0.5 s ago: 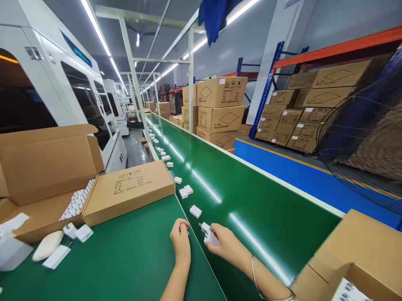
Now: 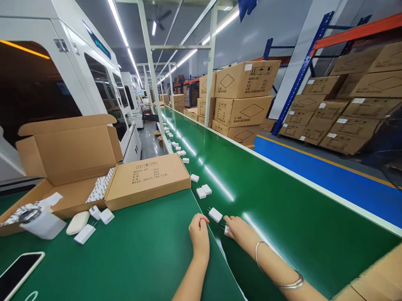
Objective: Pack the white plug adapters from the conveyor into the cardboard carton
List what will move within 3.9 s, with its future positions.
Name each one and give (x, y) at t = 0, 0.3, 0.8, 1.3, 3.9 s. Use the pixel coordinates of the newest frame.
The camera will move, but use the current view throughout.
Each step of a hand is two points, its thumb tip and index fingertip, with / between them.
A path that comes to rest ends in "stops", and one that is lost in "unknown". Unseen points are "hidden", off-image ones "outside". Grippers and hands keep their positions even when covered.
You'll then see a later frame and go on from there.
bunch of white plug adapters: (228, 231) (217, 220) (217, 221) (230, 237) hidden
left hand: (202, 219)/(207, 224) (201, 219)/(207, 223) (202, 219)/(208, 223) (202, 219)/(208, 223) outside/(289, 281)
right hand: (225, 228)/(225, 223) (219, 221)/(220, 215) (213, 218)/(213, 211) (229, 236)/(225, 222) outside

